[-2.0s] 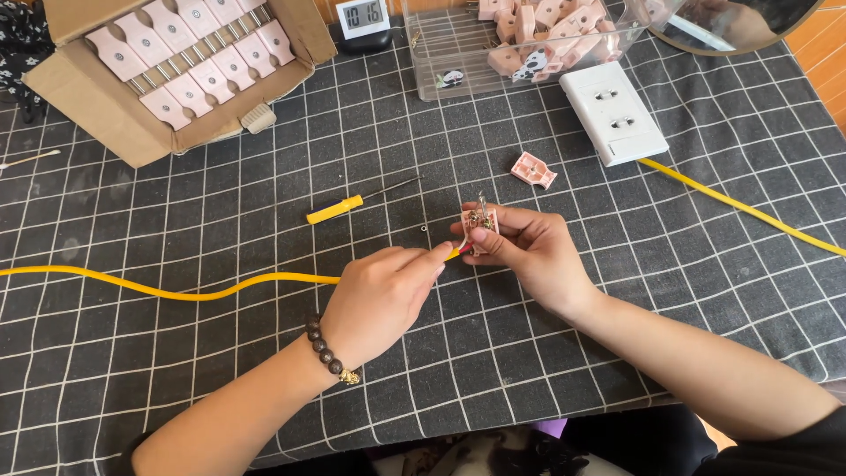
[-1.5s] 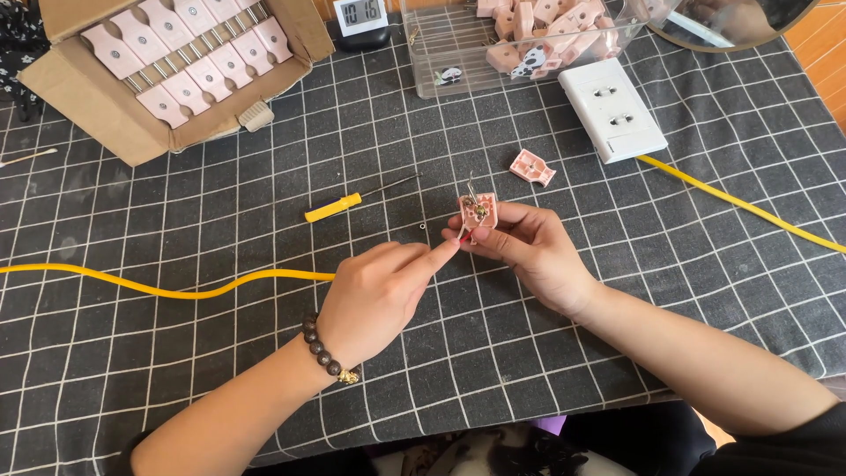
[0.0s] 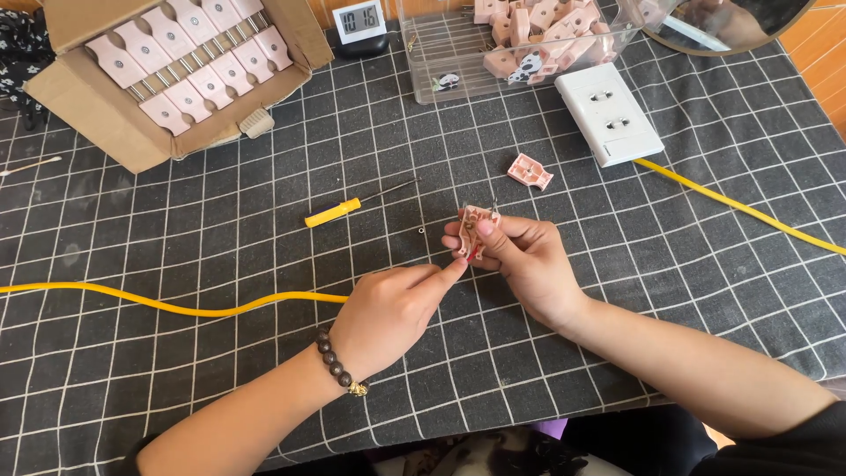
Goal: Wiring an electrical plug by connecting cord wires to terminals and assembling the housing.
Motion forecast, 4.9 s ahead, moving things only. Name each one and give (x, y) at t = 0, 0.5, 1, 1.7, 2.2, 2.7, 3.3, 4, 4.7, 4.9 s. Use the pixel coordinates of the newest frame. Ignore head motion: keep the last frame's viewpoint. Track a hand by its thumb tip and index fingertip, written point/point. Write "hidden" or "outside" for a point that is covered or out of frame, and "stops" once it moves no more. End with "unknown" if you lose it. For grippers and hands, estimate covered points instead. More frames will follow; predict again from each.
pink plug body with metal prongs: (476, 231) (453, 264) (451, 274) (451, 274) (448, 279) (448, 275) (451, 259) (456, 252) stops
pink plug cover: (529, 172) (529, 172) (529, 172) (529, 172) (491, 195) (394, 237) (415, 240) (422, 249) (429, 256) (439, 260)
yellow plug cord: (258, 303) (239, 304) (240, 310) (310, 312) (322, 317) (232, 314) (219, 304) (227, 302) (227, 294) (225, 295)
left hand: (436, 285)/(465, 266) (437, 249)/(445, 225) (441, 255)/(452, 244) (488, 185)/(489, 188) (480, 198)/(483, 199) (379, 236)/(398, 221) (401, 241)/(404, 218) (413, 269)/(424, 224) (426, 280)/(431, 229) (433, 283)/(439, 248)
right hand: (478, 220)/(457, 211) (441, 253)/(432, 276) (432, 270)/(427, 288) (435, 271)/(435, 286) (434, 282)/(434, 292) (436, 272)/(429, 285) (451, 244)/(428, 260) (447, 238)/(431, 251) (450, 236)/(437, 244) (437, 241)/(426, 250)

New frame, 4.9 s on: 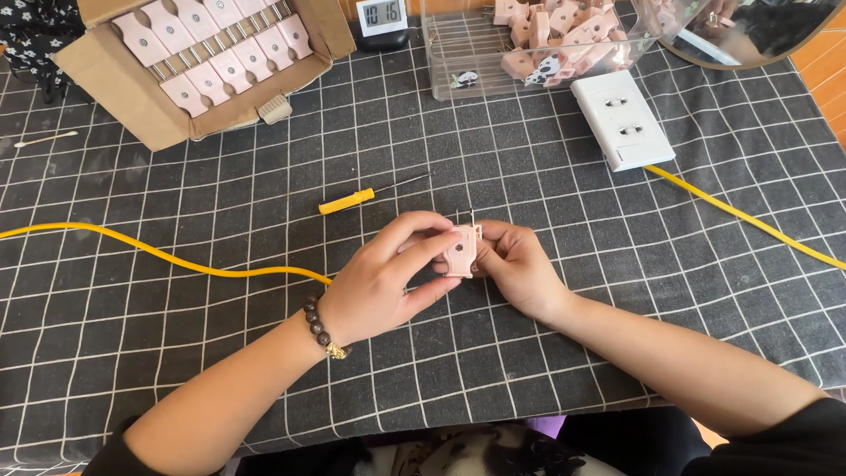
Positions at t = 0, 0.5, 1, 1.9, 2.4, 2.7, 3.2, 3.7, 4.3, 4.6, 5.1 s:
pink plug body with metal prongs: (476, 246) (470, 244) (471, 239) (455, 253) (450, 257) (447, 254) (449, 248) (469, 241) (487, 213) stops
pink plug cover: (459, 250) (458, 244) (460, 239) (455, 260) (451, 265) (448, 262) (452, 254) (467, 245) (486, 214) stops
yellow plug cord: (245, 274) (245, 273) (248, 266) (244, 268) (243, 264) (243, 271) (246, 270) (224, 268) (249, 251) stops
yellow-handled screwdriver: (368, 194) (368, 194) (368, 194) (368, 194) (368, 194) (368, 194) (368, 194) (368, 194) (415, 229) (412, 245) (430, 256)
left hand: (451, 273)/(459, 238) (451, 268)/(461, 240) (451, 268)/(465, 242) (397, 248)/(404, 238) (434, 264)/(435, 253) (433, 258)/(431, 239) (437, 268)/(438, 225) (344, 209)/(357, 177) (402, 241)/(407, 217) (407, 250)/(406, 245) (421, 270)/(432, 265)
right hand: (454, 233)/(442, 242) (452, 253)/(439, 233) (455, 260)/(442, 224) (440, 276)/(431, 248) (443, 286)/(438, 232) (442, 285)/(444, 229) (442, 275)/(443, 239) (453, 251)/(449, 240) (469, 228)/(479, 219) (468, 229)/(479, 220) (469, 229)/(489, 225)

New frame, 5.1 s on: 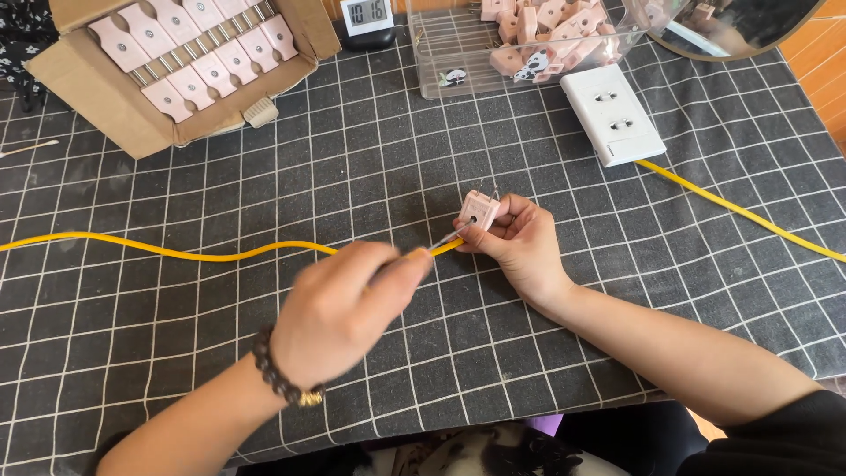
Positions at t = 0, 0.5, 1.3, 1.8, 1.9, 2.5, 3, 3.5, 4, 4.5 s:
pink plug body with metal prongs: (477, 214) (474, 216) (468, 221) (464, 221) (466, 221) (463, 222) (462, 218) (462, 217) (467, 204) (460, 253)
pink plug cover: (475, 216) (471, 217) (464, 222) (460, 224) (462, 223) (459, 225) (459, 221) (459, 220) (466, 204) (457, 251)
yellow plug cord: (235, 257) (234, 254) (232, 258) (230, 257) (231, 258) (230, 257) (230, 257) (227, 258) (227, 258) (219, 244)
yellow-handled screwdriver: (420, 257) (412, 257) (417, 258) (397, 259) (410, 268) (411, 273) (405, 261) (387, 242) (339, 197) (339, 197)
left hand: (411, 271)/(423, 265) (417, 271)/(409, 251) (422, 290)/(421, 256) (398, 262)/(391, 237) (427, 294)/(420, 278) (413, 283)/(440, 263) (422, 285)/(419, 275) (411, 258)/(395, 236) (412, 272)/(433, 237) (436, 285)/(446, 227)
right hand: (460, 228)/(480, 223) (461, 233)/(486, 225) (455, 242)/(477, 231) (452, 244)/(475, 231) (453, 244)/(476, 231) (453, 244)/(474, 233) (453, 241)/(472, 228) (454, 239)/(471, 228) (486, 204)/(452, 194) (473, 229)/(445, 252)

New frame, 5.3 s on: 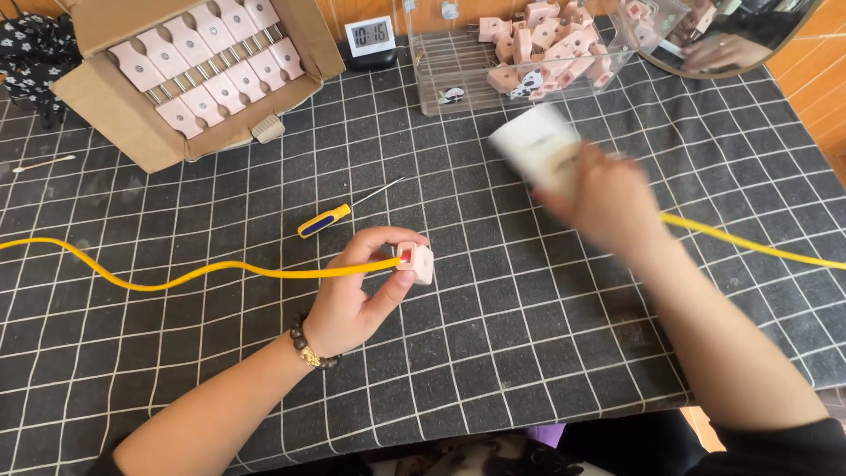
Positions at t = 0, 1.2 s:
pink plug cover: (414, 258) (430, 264)
yellow plug cord: (198, 272) (214, 281)
white power socket with yellow lead: (543, 152) (463, 262)
left hand: (413, 272)/(412, 241) (437, 311)/(437, 231)
right hand: (538, 194)/(587, 161) (522, 417)/(499, 357)

